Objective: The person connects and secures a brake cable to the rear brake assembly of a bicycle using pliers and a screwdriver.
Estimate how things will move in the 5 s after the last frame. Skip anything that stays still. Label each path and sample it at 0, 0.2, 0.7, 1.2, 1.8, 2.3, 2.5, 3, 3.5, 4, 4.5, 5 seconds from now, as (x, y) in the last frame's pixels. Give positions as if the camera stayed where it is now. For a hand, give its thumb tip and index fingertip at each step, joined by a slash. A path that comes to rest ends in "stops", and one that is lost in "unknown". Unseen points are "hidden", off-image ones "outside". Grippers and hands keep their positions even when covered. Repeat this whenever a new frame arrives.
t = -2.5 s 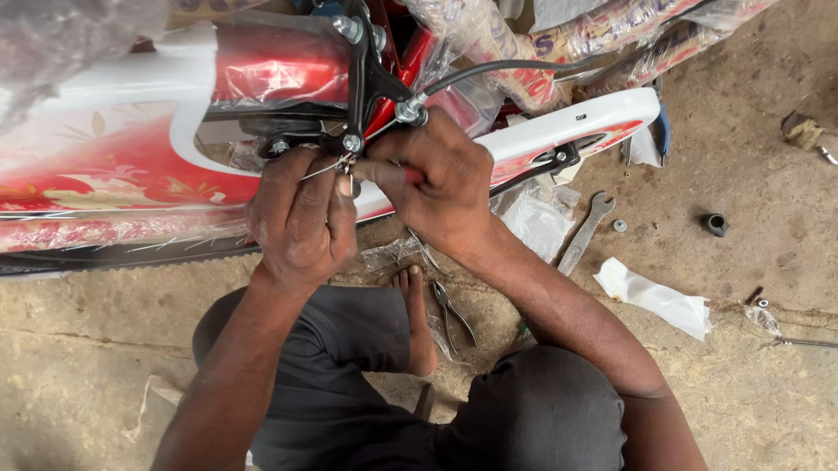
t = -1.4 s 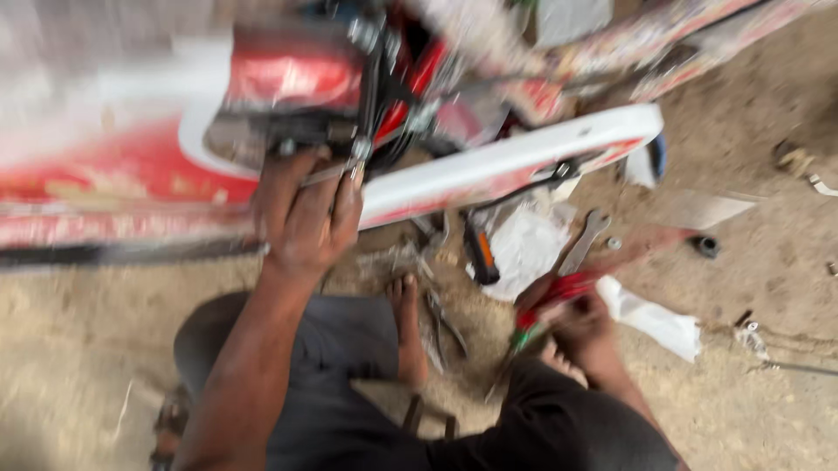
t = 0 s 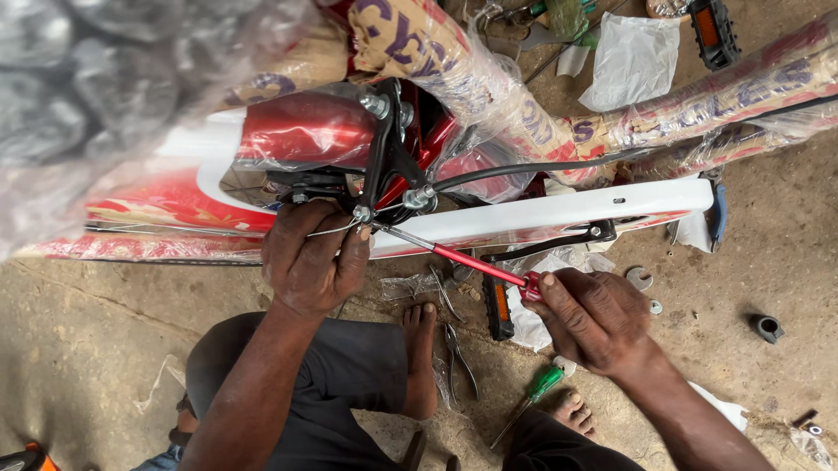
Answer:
red-handled screwdriver: (487, 268) (477, 276) (475, 276) (474, 258) (480, 256) (475, 260) (475, 267) (481, 266) (468, 265) (464, 251) (473, 240) (471, 254)
small clear plastic parts bag: (534, 311) (534, 311) (534, 311) (534, 311) (534, 311) (534, 311) (534, 311) (534, 311) (534, 311) (534, 311) (534, 311) (551, 308)
left hand: (363, 227)/(348, 218) (357, 230)/(345, 222) (361, 233)/(349, 209) (368, 244)/(349, 209) (372, 227)/(354, 213) (366, 219)/(345, 214) (366, 222)/(348, 212) (367, 221)/(346, 212) (368, 226)/(340, 212) (334, 229)/(311, 209) (457, 333)/(456, 326) (570, 272)/(571, 268)
right hand: (527, 303)/(540, 281) (522, 310)/(510, 291) (511, 313)/(527, 291) (506, 316)/(521, 288) (532, 283)/(515, 275) (515, 293)/(528, 280) (525, 304)/(511, 286) (518, 300)/(532, 291) (507, 296)/(494, 293) (508, 283)/(502, 276) (527, 281)/(527, 274) (536, 296)/(533, 286)

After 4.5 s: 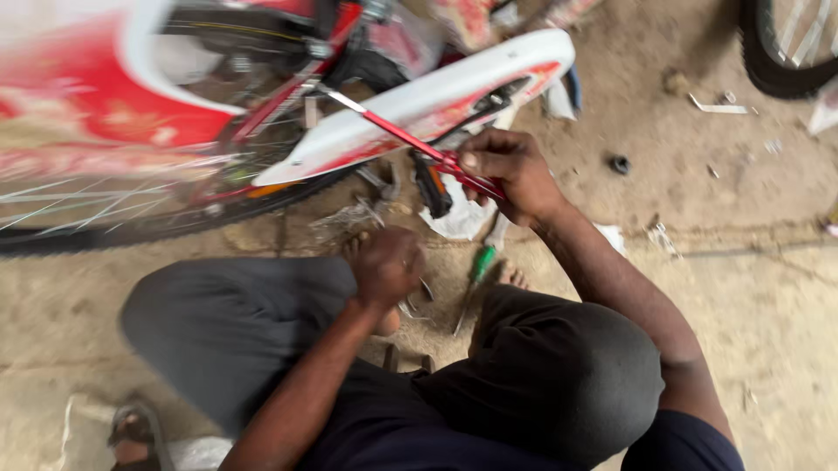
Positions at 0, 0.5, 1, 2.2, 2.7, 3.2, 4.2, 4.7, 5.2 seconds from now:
red-handled screwdriver: (412, 141) (416, 147) (421, 141) (423, 129) (432, 128) (434, 123) (426, 119) (423, 135) (415, 126)
small clear plastic parts bag: (460, 212) (482, 228) (465, 220) (216, 317) stops
left hand: (419, 247)/(416, 241) (487, 196)/(487, 193) (479, 215)/(481, 209) (346, 206)/(358, 186) (417, 165)/(429, 164) (407, 192)/(415, 180) (383, 201)/(388, 186) (346, 178)/(340, 164) (272, 97)/(258, 78)
right hand: (469, 160)/(467, 159) (481, 163)/(476, 161) (477, 154)/(473, 150) (477, 140)/(476, 141) (481, 139)/(477, 136) (486, 137)/(482, 135) (476, 133)/(474, 135) (472, 150)/(473, 151) (471, 144)/(474, 143)

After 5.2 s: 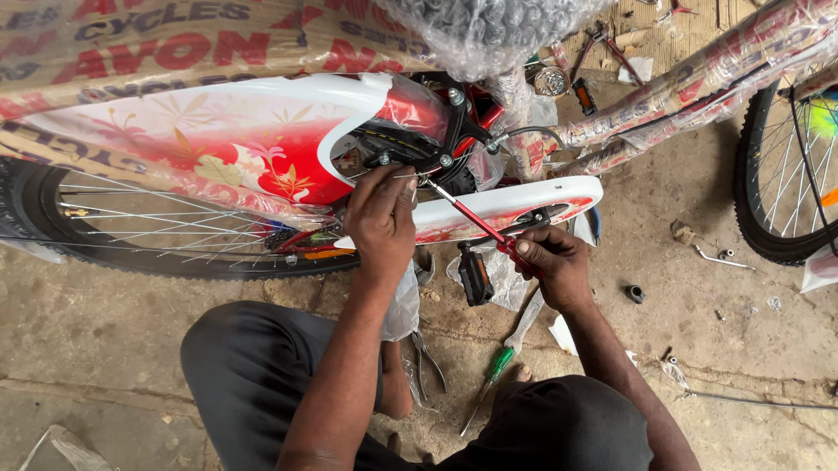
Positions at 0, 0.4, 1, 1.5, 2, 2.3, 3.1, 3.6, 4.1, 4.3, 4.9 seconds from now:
red-handled screwdriver: (479, 222) (477, 226) (478, 229) (476, 233) (475, 240) (476, 237) (474, 239) (463, 243) (478, 234) (464, 238) (471, 230)
left hand: (410, 180)/(408, 167) (408, 183)/(404, 174) (413, 181)/(410, 179) (422, 216)/(412, 185) (419, 207)/(415, 187) (409, 198)/(412, 182) (411, 185)/(406, 172) (409, 189)/(407, 176) (411, 185)/(412, 175) (409, 187)/(403, 176) (416, 187)/(410, 174)
right hand: (522, 244)/(522, 244) (517, 246)/(519, 244) (517, 255)/(518, 255) (508, 277)/(511, 259) (528, 248)/(513, 247) (519, 258)/(501, 250) (519, 253)/(502, 251) (484, 284)/(476, 274) (503, 267)/(512, 249) (506, 262)/(490, 257) (489, 268)/(503, 246)

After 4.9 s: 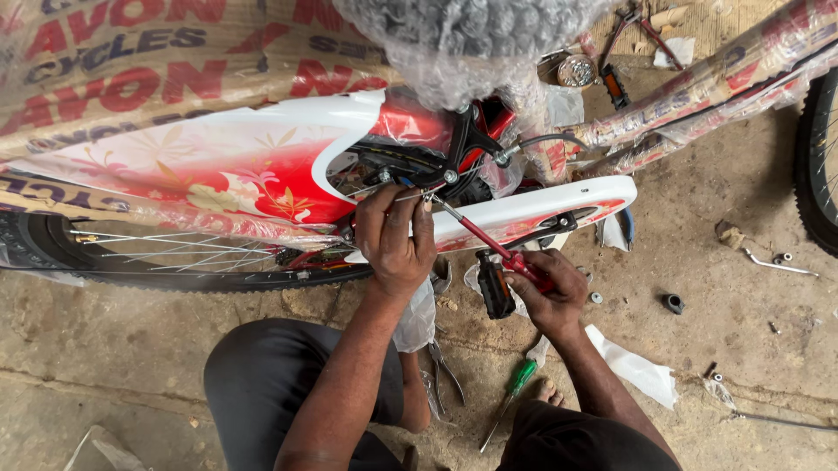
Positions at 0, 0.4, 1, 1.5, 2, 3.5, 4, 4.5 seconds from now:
red-handled screwdriver: (487, 239) (492, 241) (496, 239) (487, 251) (488, 244) (489, 250) stops
left hand: (424, 201)/(417, 188) (426, 204)/(422, 193) (434, 206)/(426, 193) (421, 203)/(421, 196) (423, 189)/(417, 192) (424, 217)/(407, 205) (427, 216)/(419, 210) (428, 217)/(414, 197)
right hand: (506, 280)/(522, 257) (512, 284)/(525, 262) (520, 280)/(523, 262) (523, 286)/(516, 278) (520, 281)/(517, 271) (512, 294)/(524, 266) (520, 284)/(510, 271) (507, 285)/(521, 270)

